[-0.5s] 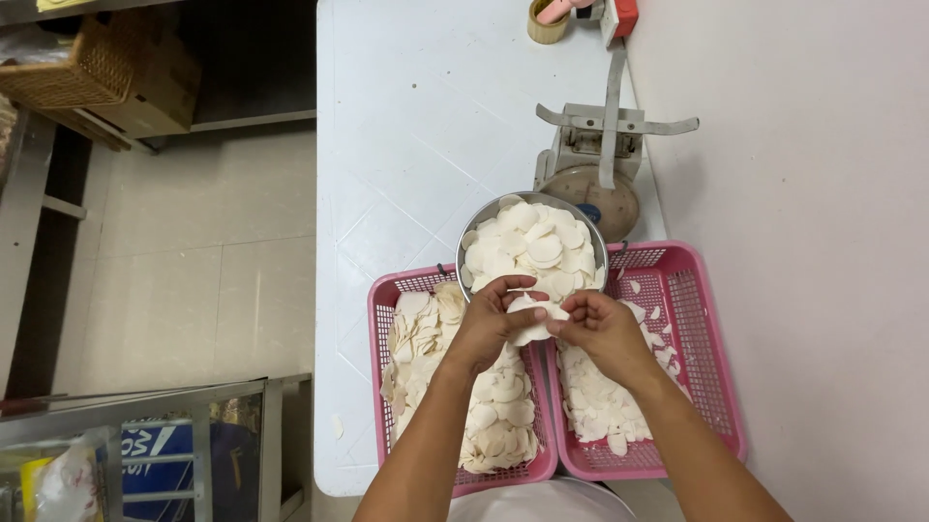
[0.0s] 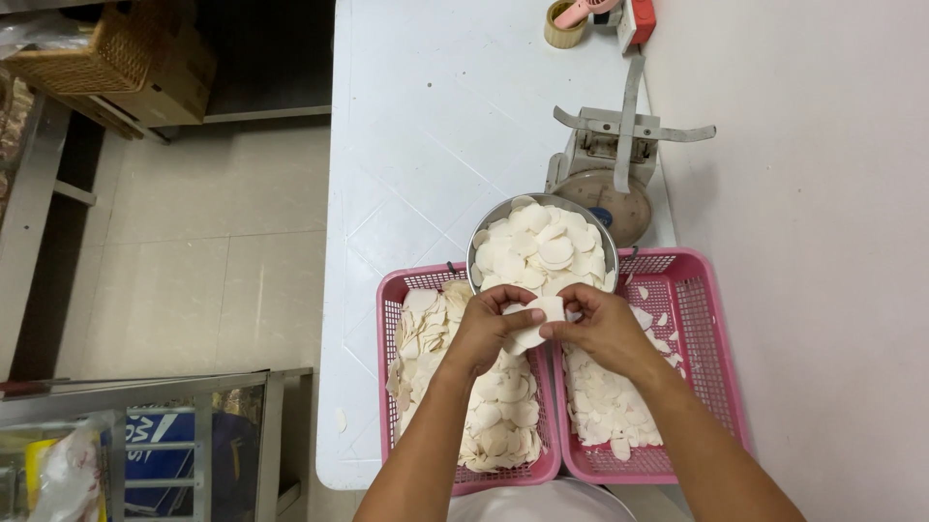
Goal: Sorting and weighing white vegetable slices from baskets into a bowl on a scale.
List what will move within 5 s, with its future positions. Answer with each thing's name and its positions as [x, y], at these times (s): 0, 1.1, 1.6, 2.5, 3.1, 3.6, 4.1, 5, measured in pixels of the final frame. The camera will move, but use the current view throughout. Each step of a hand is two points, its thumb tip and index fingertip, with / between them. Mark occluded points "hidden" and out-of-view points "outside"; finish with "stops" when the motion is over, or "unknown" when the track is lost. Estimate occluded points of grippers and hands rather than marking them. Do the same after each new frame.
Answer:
small bunch of white vegetable slices: [534, 320] [535, 325] [531, 306] [540, 318] [585, 376] [598, 362] [616, 364] [526, 296]
left hand: [542, 318]/[531, 299] [537, 305]/[532, 298] [537, 288]/[531, 287] [547, 303]/[544, 287] [595, 360]/[599, 345] [598, 362]/[602, 338] [611, 369]/[606, 360] [529, 295]/[521, 289]
right hand: [550, 328]/[555, 305] [540, 308]/[544, 306] [551, 269]/[552, 288] [549, 310]/[554, 302] [624, 355]/[619, 346] [611, 373]/[614, 351] [615, 369]/[620, 357] [564, 279]/[571, 263]

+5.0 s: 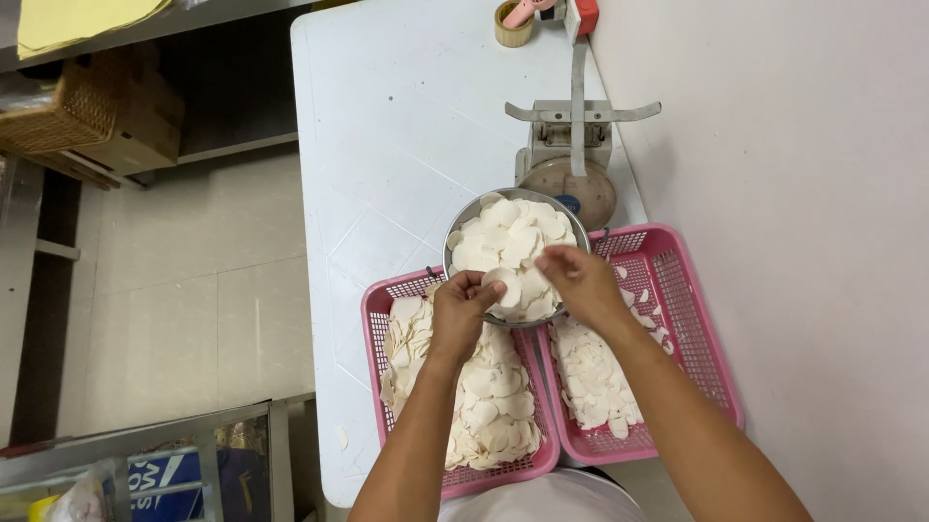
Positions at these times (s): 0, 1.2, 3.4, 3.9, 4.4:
metal bowl of white slices: [517, 257] [519, 256] [591, 100] stops
left hand: [504, 286]/[497, 282] [472, 290]/[438, 283] [513, 406]/[513, 393] [600, 475]/[598, 441] [572, 479]/[586, 416]
right hand: [535, 266]/[541, 250] [568, 276]/[586, 263] unknown

